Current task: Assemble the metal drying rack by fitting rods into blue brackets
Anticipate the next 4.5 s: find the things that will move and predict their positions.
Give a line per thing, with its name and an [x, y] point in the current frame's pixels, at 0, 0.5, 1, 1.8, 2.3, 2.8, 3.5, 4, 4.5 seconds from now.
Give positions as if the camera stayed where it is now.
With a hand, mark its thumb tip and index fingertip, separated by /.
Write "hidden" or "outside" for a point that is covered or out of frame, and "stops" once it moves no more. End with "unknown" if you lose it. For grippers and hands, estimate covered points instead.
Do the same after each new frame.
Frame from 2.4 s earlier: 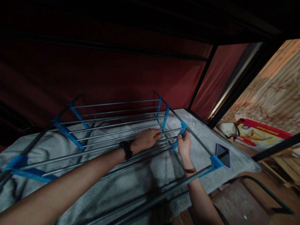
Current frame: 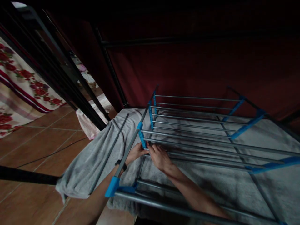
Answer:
left hand: [150, 151]/[149, 147] [150, 148]/[149, 150] [150, 146]/[150, 149] [150, 146]/[151, 148] [147, 157]/[149, 148] [150, 155]/[149, 149] stops
right hand: [151, 153]/[148, 146] [150, 150]/[145, 147] [150, 149]/[148, 148] [150, 149]/[149, 147] [160, 162]/[155, 157] [160, 157]/[155, 154] [156, 154]/[151, 151] stops

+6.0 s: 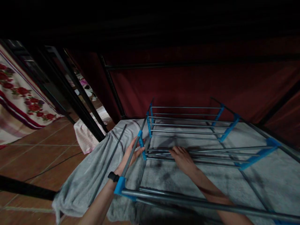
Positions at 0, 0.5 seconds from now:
thin metal rod: [202, 151] [199, 142]
right hand: [174, 155]/[169, 153] [171, 143]/[167, 139]

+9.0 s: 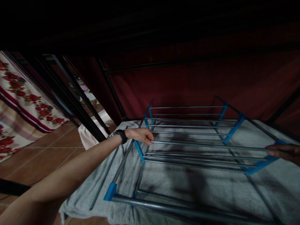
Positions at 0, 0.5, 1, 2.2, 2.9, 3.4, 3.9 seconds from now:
thin metal rod: [202, 145] [201, 145] [198, 144] [192, 142] [197, 145] [199, 150] [196, 146]
left hand: [152, 148]/[151, 146] [150, 148]/[151, 147] [151, 146]/[149, 146] [151, 143]/[154, 141] [152, 140]/[154, 139] [144, 153]/[143, 150] [146, 148]/[144, 147]

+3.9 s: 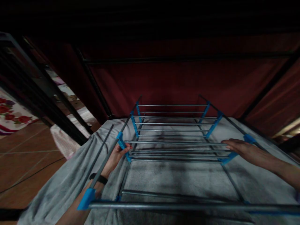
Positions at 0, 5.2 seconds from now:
metal drying rack with blue brackets: [177, 144] [171, 146]

